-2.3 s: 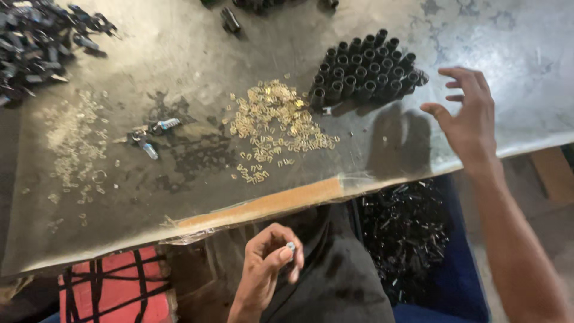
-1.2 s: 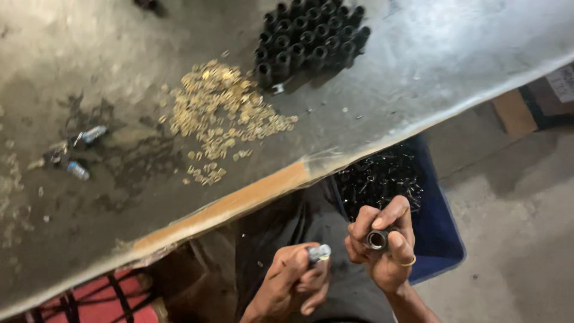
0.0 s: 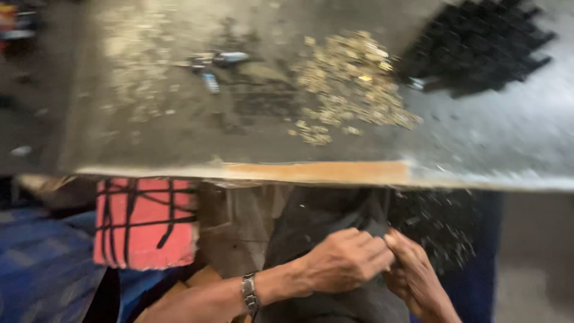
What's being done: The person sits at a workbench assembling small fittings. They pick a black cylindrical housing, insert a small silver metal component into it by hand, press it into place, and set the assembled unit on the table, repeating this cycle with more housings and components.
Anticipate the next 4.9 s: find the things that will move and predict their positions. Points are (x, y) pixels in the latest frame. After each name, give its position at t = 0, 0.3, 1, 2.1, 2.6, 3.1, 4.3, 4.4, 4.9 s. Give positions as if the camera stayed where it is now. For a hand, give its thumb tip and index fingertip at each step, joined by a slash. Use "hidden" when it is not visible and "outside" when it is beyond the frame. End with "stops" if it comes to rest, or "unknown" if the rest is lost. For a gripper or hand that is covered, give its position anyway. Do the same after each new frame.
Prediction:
silver lock cylinder with key: (210, 81) (210, 81) (346, 210) (348, 220) (342, 217) (337, 213) (368, 231) (365, 234) (365, 237)
left hand: (385, 266)/(383, 256) (232, 119)/(243, 105) (332, 183)/(334, 149) unknown
right hand: (393, 240)/(393, 248) (452, 225)/(461, 227) (343, 208)/(330, 217) (377, 240)/(373, 235) (383, 231)/(371, 221) (367, 243)/(367, 235) (385, 238)/(361, 237) (384, 242)/(362, 243) (385, 243)/(366, 248)

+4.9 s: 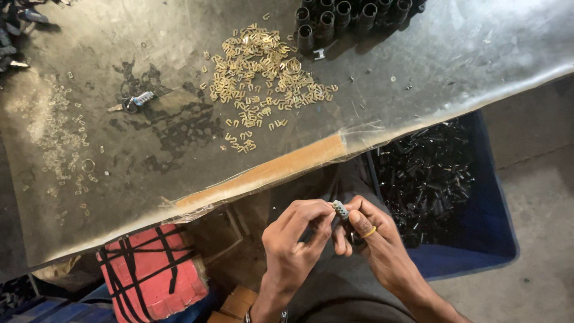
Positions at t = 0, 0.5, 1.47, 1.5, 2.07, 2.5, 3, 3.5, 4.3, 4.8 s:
silver lock cylinder with key: (341, 211) (333, 231) (291, 188) (291, 187) (289, 218) (314, 222) hidden hidden hidden hidden
black cylindrical housing: hidden hidden (406, 126) (391, 148) (331, 208) (334, 217) (340, 218) hidden hidden hidden
silver lock cylinder with key: (138, 100) (138, 100) (138, 100) (138, 100) (138, 100) (138, 100) (138, 100) (138, 100) (350, 191) (345, 175)
left hand: (329, 215)/(325, 208) (330, 236)/(332, 222) (282, 193)/(299, 179) (278, 193)/(298, 178) (271, 228)/(288, 252) (310, 233)/(307, 244) (316, 243)/(314, 230) (135, 116)/(124, 95) (272, 177)/(241, 147) (282, 176)/(277, 173)
right hand: (355, 212)/(342, 222) (343, 231)/(336, 234) (416, 125)/(399, 107) (402, 159)/(383, 135) (343, 200)/(340, 194) (339, 201)/(341, 200) (330, 201)/(339, 207) (414, 163)/(418, 163) (326, 204)/(311, 173) (326, 182)/(307, 180)

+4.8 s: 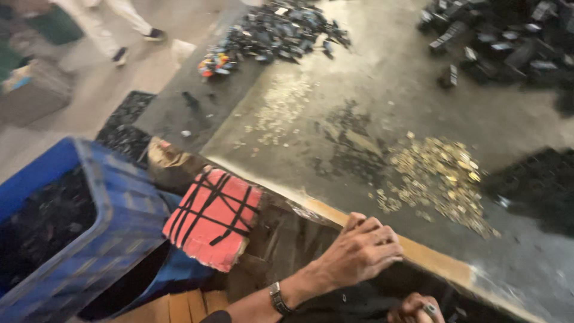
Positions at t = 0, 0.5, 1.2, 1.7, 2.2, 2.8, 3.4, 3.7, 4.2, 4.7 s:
silver lock cylinder with key: (429, 310) (414, 285) (400, 296) (394, 300) (392, 298) (364, 280) (368, 278) (369, 271) (378, 288) (384, 309)
black cylindrical housing: hidden hidden hidden hidden hidden hidden (506, 191) (546, 266) outside outside
left hand: (397, 262)/(398, 256) (399, 259)/(404, 253) (399, 285)/(397, 280) (397, 292)/(397, 283) (396, 290)/(396, 281) (388, 279)/(386, 277) (376, 274)/(378, 275) (378, 265)/(389, 263) (382, 277)/(394, 300) (384, 295)/(390, 317)
right hand: (419, 300)/(402, 282) (406, 285)/(394, 269) (415, 302)/(409, 298) (416, 304)/(402, 305) (411, 304)/(402, 304) (479, 252)/(488, 253) (495, 196)/(520, 192) (526, 261)/(556, 261) outside/(478, 319) (459, 309)/(434, 316)

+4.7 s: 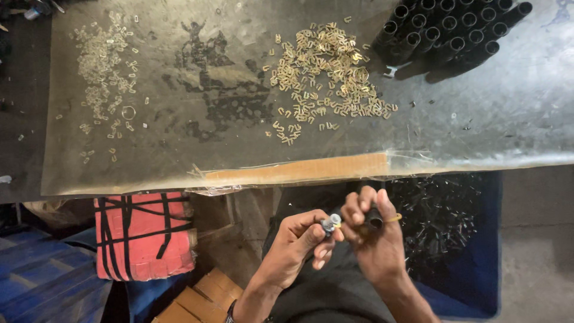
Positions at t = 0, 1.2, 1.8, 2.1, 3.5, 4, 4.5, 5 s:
silver lock cylinder with key: (331, 223) (345, 236) hidden hidden hidden hidden hidden hidden
black cylindrical housing: (376, 220) (364, 235) hidden hidden hidden hidden hidden hidden
bunch of lock cylinders with keys: hidden hidden hidden hidden outside (135, 24) (152, 25) (192, 101)
left hand: (317, 227)/(333, 239) (333, 249)/(325, 247) (371, 249)/(374, 211) (279, 177)/(282, 168) outside outside (195, 15)/outside (225, 109)/(209, 65)
right hand: (387, 194)/(369, 212) (365, 226)/(362, 230) (486, 243)/(481, 240) (477, 203)/(478, 192) unknown

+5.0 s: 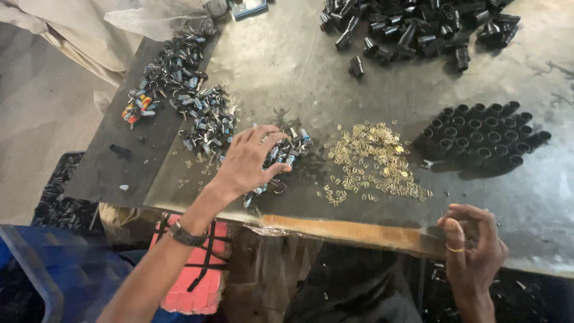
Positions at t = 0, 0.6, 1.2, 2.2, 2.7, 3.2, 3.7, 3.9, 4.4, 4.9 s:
silver lock cylinder with key: hidden (288, 168) (378, 291) hidden hidden hidden (390, 313) (380, 305) (385, 313) (384, 310)
small brass U-shaped clip: hidden hidden (346, 203) (364, 217) (362, 227) (360, 231) (365, 258) (367, 269) (372, 301) (379, 304)
left hand: (289, 171)/(285, 140) (297, 171)/(295, 164) (353, 234)/(345, 204) (366, 261)/(361, 216) (362, 261)/(360, 227) (359, 260)/(358, 233) (351, 276)/(349, 268) (360, 297)/(361, 286) (365, 300)/(364, 293) (369, 304)/(370, 295)
right hand: (449, 218)/(455, 213) (382, 278)/(385, 263) (377, 301)/(360, 284) unknown

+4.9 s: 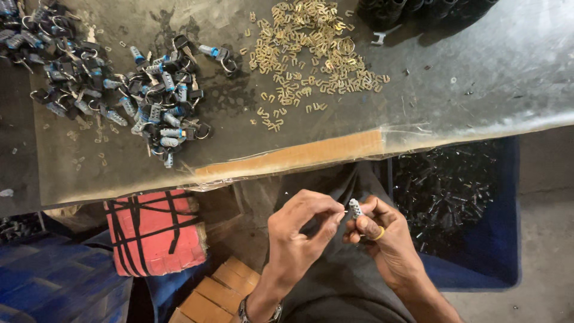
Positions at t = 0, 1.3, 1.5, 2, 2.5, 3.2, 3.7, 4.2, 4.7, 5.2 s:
silver lock cylinder with key: (355, 209) (310, 211) (301, 210) (325, 193) (339, 216) (362, 230) hidden hidden hidden hidden
black cylindrical housing: hidden hidden hidden (445, 162) (389, 212) (388, 229) (398, 222) hidden hidden hidden
silver lock cylinder with key: (216, 54) (216, 54) (216, 54) (216, 54) (216, 54) (216, 54) (216, 54) (218, 66) (330, 198) (339, 195)
left hand: (337, 215)/(335, 206) (309, 214)/(306, 205) (302, 213)/(299, 206) (307, 196)/(331, 180) (323, 217)/(335, 240) (355, 241)/(341, 242) (364, 228)/(362, 216) (215, 73)/(210, 60) (286, 165)/(274, 126) (284, 174)/(282, 165)
right hand: (359, 219)/(360, 217) (398, 35)/outside (393, 22)/outside (432, 178)/(429, 146) (402, 223)/(387, 201) (388, 223)/(390, 219) (410, 202)/(410, 213) (389, 192)/(390, 178) (329, 201)/(317, 198) (344, 202)/(330, 193)

